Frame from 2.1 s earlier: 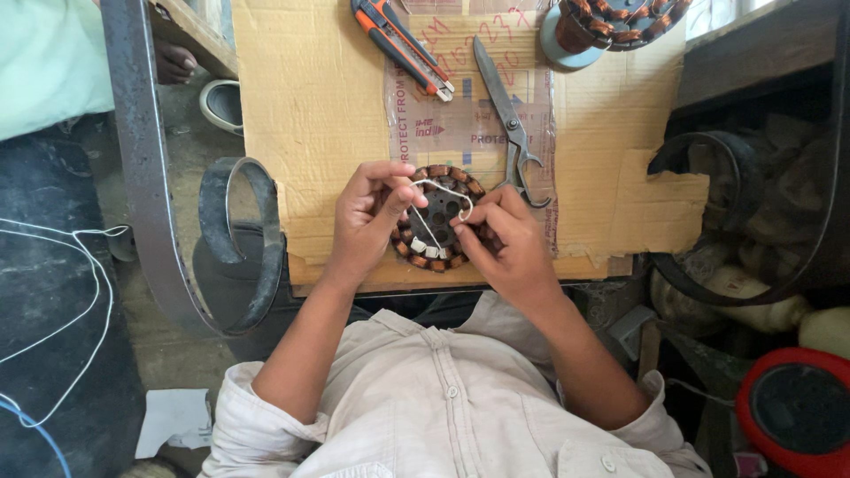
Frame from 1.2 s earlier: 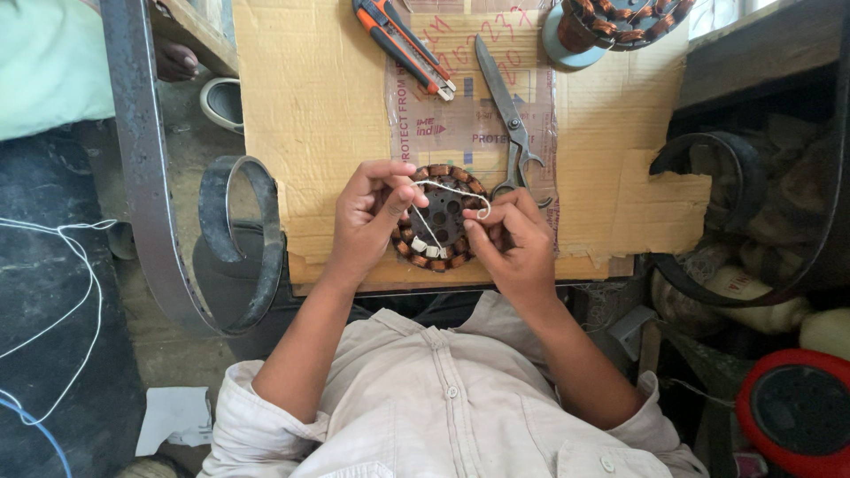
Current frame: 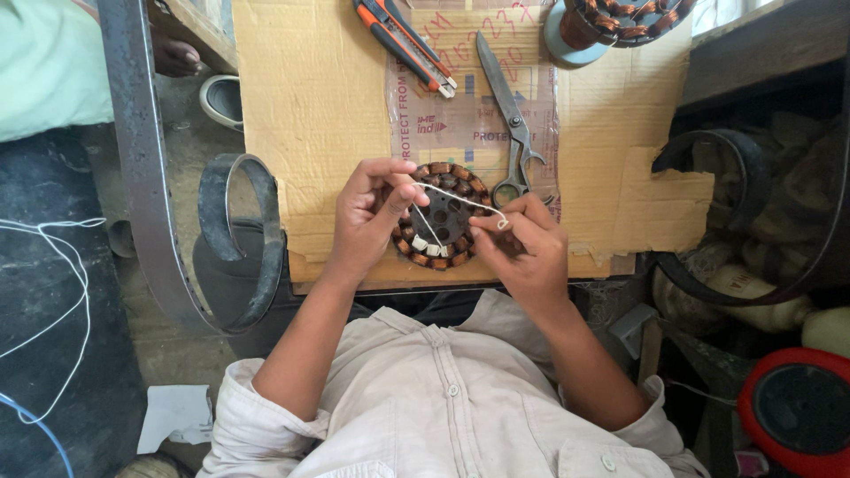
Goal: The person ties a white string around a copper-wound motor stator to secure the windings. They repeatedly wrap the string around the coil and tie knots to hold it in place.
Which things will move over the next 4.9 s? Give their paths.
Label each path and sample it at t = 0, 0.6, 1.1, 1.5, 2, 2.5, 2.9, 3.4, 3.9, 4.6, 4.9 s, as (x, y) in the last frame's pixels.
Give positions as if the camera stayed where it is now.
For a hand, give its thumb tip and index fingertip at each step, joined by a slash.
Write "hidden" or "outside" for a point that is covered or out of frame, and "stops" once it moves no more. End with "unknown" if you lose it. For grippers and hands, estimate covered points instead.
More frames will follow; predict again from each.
white string: (436, 189) (437, 191) (439, 187) (437, 182) (438, 134) (445, 183) (453, 222) (432, 225) stops
left hand: (411, 189)/(410, 170) (411, 188)/(410, 169) (414, 188)/(414, 173) (409, 185)/(410, 174) (412, 138)/(412, 125) (431, 190)/(432, 179) (445, 237)/(442, 227) (412, 227)/(417, 208) (407, 230)/(411, 203) stops
right hand: (479, 230)/(478, 216) (484, 231)/(481, 220) (485, 223)/(482, 217) (481, 222)/(476, 216) (485, 178)/(480, 173) (483, 219)/(476, 212) (489, 249)/(504, 230) (479, 263)/(487, 244) (480, 265)/(490, 263) (472, 274)/(479, 273) (478, 267)/(485, 267)

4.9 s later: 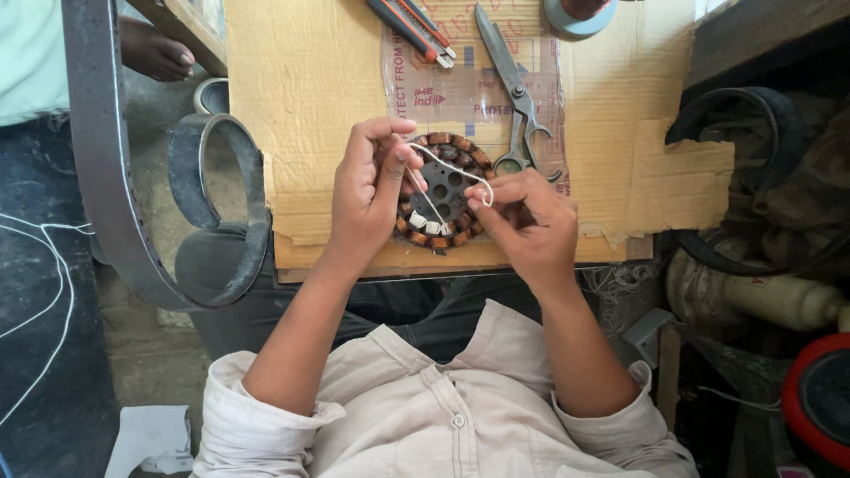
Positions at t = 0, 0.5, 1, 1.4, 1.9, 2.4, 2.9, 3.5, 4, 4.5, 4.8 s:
white string: (428, 153) (428, 157) (428, 154) (427, 154) (427, 151) (427, 152) (426, 156) (436, 221) (470, 247) (440, 298) (442, 301)
left hand: (403, 150)/(407, 128) (403, 151)/(407, 129) (404, 151)/(408, 129) (405, 152)/(408, 130) (405, 151)/(409, 131) (407, 152)/(411, 131) (408, 152)/(412, 131) (422, 167)/(421, 146) (450, 205)/(457, 178) (452, 227)/(451, 218) (449, 237)/(450, 226)
right hand: (475, 201)/(482, 197) (472, 201)/(486, 207) (472, 203)/(488, 207) (470, 207)/(482, 208) (468, 204)/(477, 195) (467, 205)/(481, 191) (447, 226)/(454, 213) (459, 269)/(475, 259) (491, 276)/(506, 258) (436, 364)/(451, 357) (438, 363)/(455, 357)

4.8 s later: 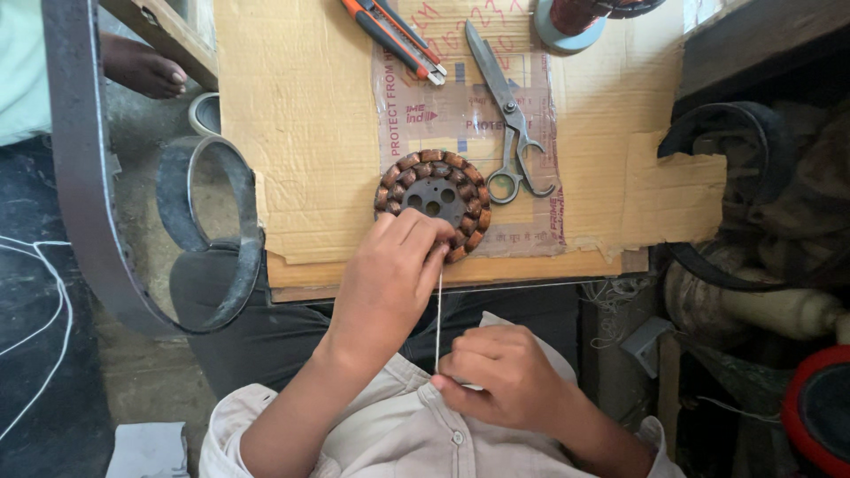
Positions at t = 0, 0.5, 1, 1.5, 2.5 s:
white string: (438, 316) (442, 320) (451, 316) (481, 233) (475, 211)
left hand: (444, 251)/(446, 240) (448, 250)/(446, 235) (439, 266)/(447, 253) (444, 218)/(437, 214) (428, 206)/(420, 205)
right hand: (434, 379)/(452, 373) (440, 374)/(459, 375) (459, 380)/(478, 376) (525, 269)/(526, 257) (539, 220)/(544, 202)

